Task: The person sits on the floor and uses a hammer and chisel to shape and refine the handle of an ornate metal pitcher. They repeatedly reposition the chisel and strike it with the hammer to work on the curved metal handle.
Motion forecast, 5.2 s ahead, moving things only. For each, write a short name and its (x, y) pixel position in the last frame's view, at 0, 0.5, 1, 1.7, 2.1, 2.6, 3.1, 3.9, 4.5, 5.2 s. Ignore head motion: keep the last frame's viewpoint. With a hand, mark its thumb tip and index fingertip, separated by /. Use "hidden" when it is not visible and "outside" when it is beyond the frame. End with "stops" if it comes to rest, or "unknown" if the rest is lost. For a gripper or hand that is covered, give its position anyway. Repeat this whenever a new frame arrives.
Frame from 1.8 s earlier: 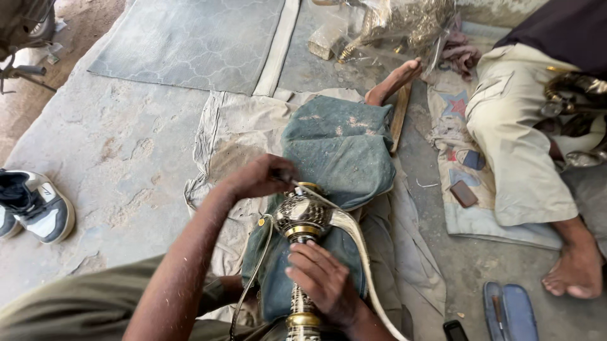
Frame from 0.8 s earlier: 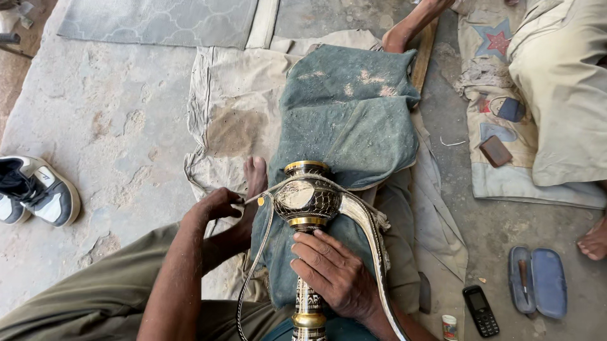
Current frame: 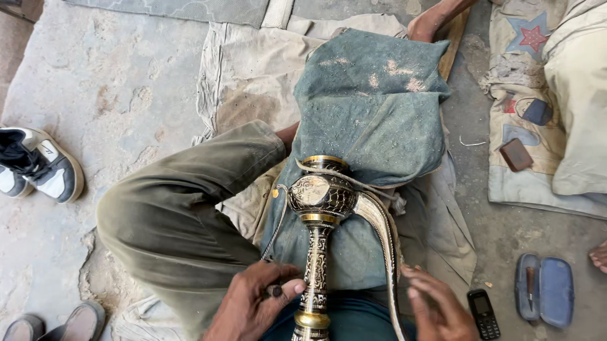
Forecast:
ornate metal pitcher: (320, 221) (319, 221) (310, 238) stops
small metal chisel: (272, 292) (295, 265) (323, 233) (353, 228) (362, 235) (363, 234) (365, 232) (364, 235) (365, 238) (368, 241)
wooden stick hammer: hidden hidden (431, 307) (502, 324) (461, 273) (430, 261) (409, 271) (412, 273) (405, 279) (412, 284)
left hand: (300, 285)/(299, 272) (316, 328)/(303, 265) (321, 251)/(324, 235) (339, 247)/(355, 224) (343, 249)/(361, 224) (343, 250)/(363, 223) (347, 250)/(365, 224) (342, 249)/(367, 224) (346, 247)/(369, 228) (343, 245)/(372, 228)
right hand: (408, 295)/(408, 278) (448, 242)/(457, 228) (419, 297)/(420, 280) (451, 319)/(477, 307) (419, 321)/(440, 308) (417, 314)/(440, 293) (416, 314)/(440, 300) (410, 314)/(429, 296) (405, 319)/(427, 306) (397, 322)/(419, 308)

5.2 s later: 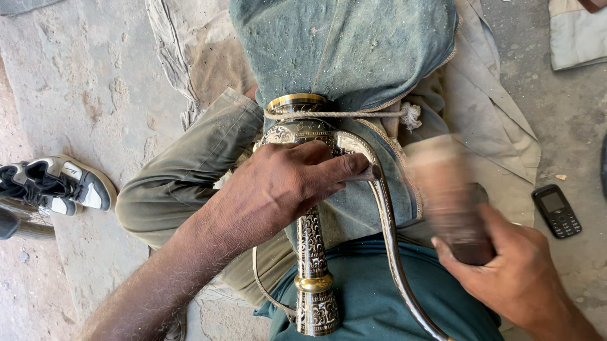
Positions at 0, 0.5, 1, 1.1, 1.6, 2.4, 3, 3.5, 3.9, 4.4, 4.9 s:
small metal chisel: (363, 174) (365, 177) (361, 172) (360, 174) (364, 175) (309, 177) (308, 173) (310, 175) (311, 177) (310, 179) (310, 182)
wooden stick hammer: (449, 201) (456, 202) (525, 213) (450, 206) (443, 203) (513, 162) (459, 166) (560, 148) (568, 159) (477, 180) (602, 181)
left hand: (333, 187)/(364, 157) (335, 182)/(368, 160) (331, 189)/(361, 164) (336, 187)/(362, 160) (341, 189)/(363, 164) (303, 200)/(303, 165) (298, 195)/(305, 161) (298, 197)/(308, 160) (298, 198)/(310, 163) stops
right hand: (437, 246)/(462, 226) (447, 246)/(472, 227) (450, 248)/(477, 229) (447, 250)/(474, 231) (454, 249)/(477, 224) (529, 217)/(512, 200) (509, 210)/(526, 152) (530, 219)/(540, 170) (521, 212)/(527, 165) (502, 204)/(525, 174) (517, 199)/(536, 177)

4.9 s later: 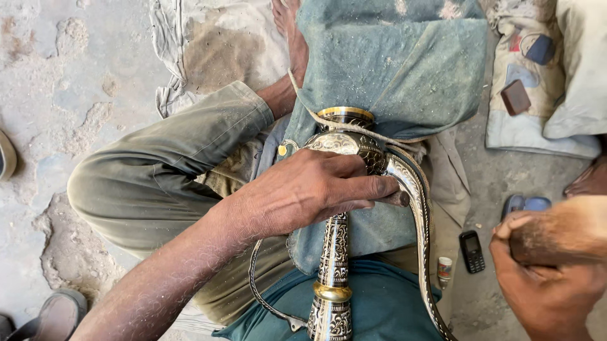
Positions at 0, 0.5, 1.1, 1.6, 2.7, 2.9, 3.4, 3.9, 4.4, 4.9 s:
ornate metal pitcher: (340, 199) (340, 199) (340, 199) (340, 199) (340, 199) (340, 199) (349, 185) (366, 181) (385, 179) (344, 187)
small metal chisel: (391, 198) (391, 205) (397, 202) (401, 198) (236, 167) (218, 201) (211, 288) (233, 294) outside (481, 340)
wooden stick hammer: (564, 233) (477, 228) (556, 267) (530, 216) (563, 218) (456, 201) hidden hidden hidden (417, 260)
left hand: (366, 212)/(399, 183) (357, 203)/(400, 189) (373, 214)/(403, 189) (376, 212)/(404, 189) (260, 182)/(243, 158) (231, 208)/(233, 200) (225, 294)/(233, 286) (243, 300)/(240, 276) (515, 319)/(515, 285) (426, 316)/(449, 306)
right hand: (502, 238)/(522, 224) (506, 242)/(524, 235) (503, 243)/(524, 242) (497, 240)/(514, 222) (520, 207)/(547, 185) (442, 221)/(457, 200) (422, 265)/(401, 236) (430, 275)/(399, 244) (314, 325)/(288, 303) (416, 260)/(418, 242)

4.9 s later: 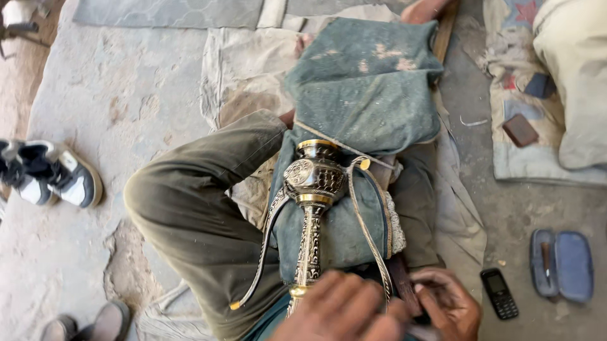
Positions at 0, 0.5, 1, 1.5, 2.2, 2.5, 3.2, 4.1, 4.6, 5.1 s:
small metal chisel: (417, 332) (372, 245) (336, 177) (307, 121) (281, 145) (331, 122) (365, 148) (364, 147) (365, 151) (366, 152)
wooden stick hammer: (403, 284) (403, 284) (403, 284) (403, 284) (392, 271) (429, 249) (436, 205) (430, 206) (409, 217) (435, 214)
knotted white rope: (343, 146) (349, 154) (353, 156) (359, 126) (340, 190) (340, 195) stops
left hand: (373, 310)/(385, 296) (302, 145)/(318, 127) (316, 149)/(317, 143) (323, 126)/(328, 124) (275, 162)/(281, 146) (332, 144)/(326, 141) (355, 150)/(367, 145) (357, 153)/(375, 145) (353, 159)/(372, 146) (354, 157)/(379, 144)
right hand: (409, 284)/(411, 266) (404, 272)/(413, 257) (379, 336)/(368, 334) (392, 331)/(377, 327) (377, 277)/(396, 249) (440, 306)/(454, 263) (411, 277)/(425, 249) (398, 273)/(409, 245) (392, 280)/(404, 250) (394, 279)/(406, 250)

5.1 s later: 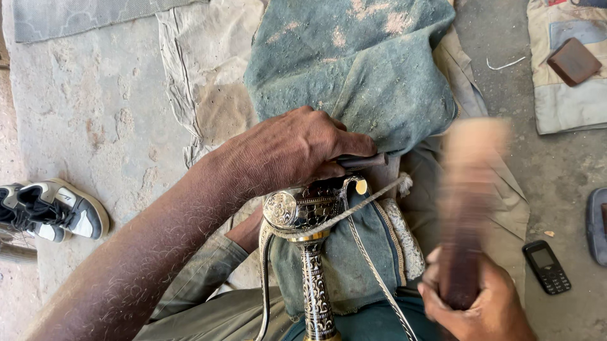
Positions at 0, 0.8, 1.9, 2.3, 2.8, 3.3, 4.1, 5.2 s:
small metal chisel: (364, 162) (367, 165) (320, 141) (338, 154) (334, 159) (346, 160) (349, 166) (306, 155)
wooden stick hammer: (468, 214) (472, 208) (538, 221) (485, 172) (412, 192) (455, 180) (501, 216) (428, 181)
left hand: (349, 173)/(380, 147) (348, 178)/(374, 159) (321, 165)/(316, 141) (323, 176)/(335, 142) (327, 175)/(341, 144) (332, 174)/(350, 144) (333, 177)/(363, 150) (303, 178)/(307, 140)
right hand: (423, 290)/(434, 254) (415, 284)/(430, 248) (455, 294)/(473, 251) (453, 267)/(489, 227) (433, 264)/(456, 222) (426, 266)/(448, 226) (432, 285)/(461, 242) (487, 219)/(493, 168)

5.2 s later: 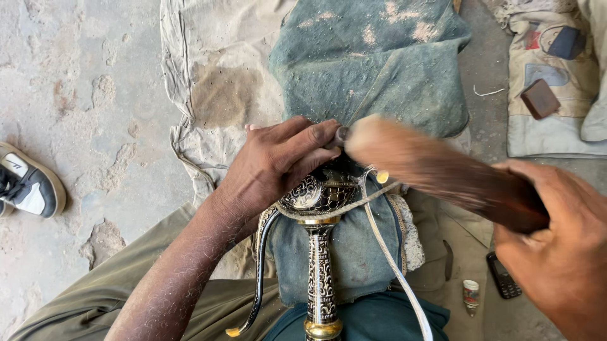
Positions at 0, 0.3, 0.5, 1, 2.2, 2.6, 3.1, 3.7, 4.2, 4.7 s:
small metal chisel: (339, 137) (343, 138) (344, 138) (351, 141) (323, 133) (316, 135) (308, 141) (315, 144) (321, 146) (322, 152)
wooden stick hammer: (446, 175) (447, 157) (452, 157) (458, 154) (528, 235) (431, 156) (405, 143) (406, 155) (429, 156) (418, 164)
left hand: (333, 160)/(341, 124) (333, 157)/(345, 124) (336, 157)/(349, 125) (341, 162)/(357, 129) (326, 156)/(331, 128) (315, 154)/(312, 123) (314, 157)/(312, 134) (318, 159)/(320, 138) (316, 166)/(325, 135) (313, 168)/(327, 139)
right hand: (490, 214)/(504, 168) (499, 203)/(517, 158) (497, 206)/(519, 165) (482, 200)/(505, 171) (466, 217)/(483, 206) (490, 199)/(499, 155) (485, 190)/(486, 132) (479, 188)/(487, 135) (480, 197)/(494, 144) (481, 191)/(497, 155)

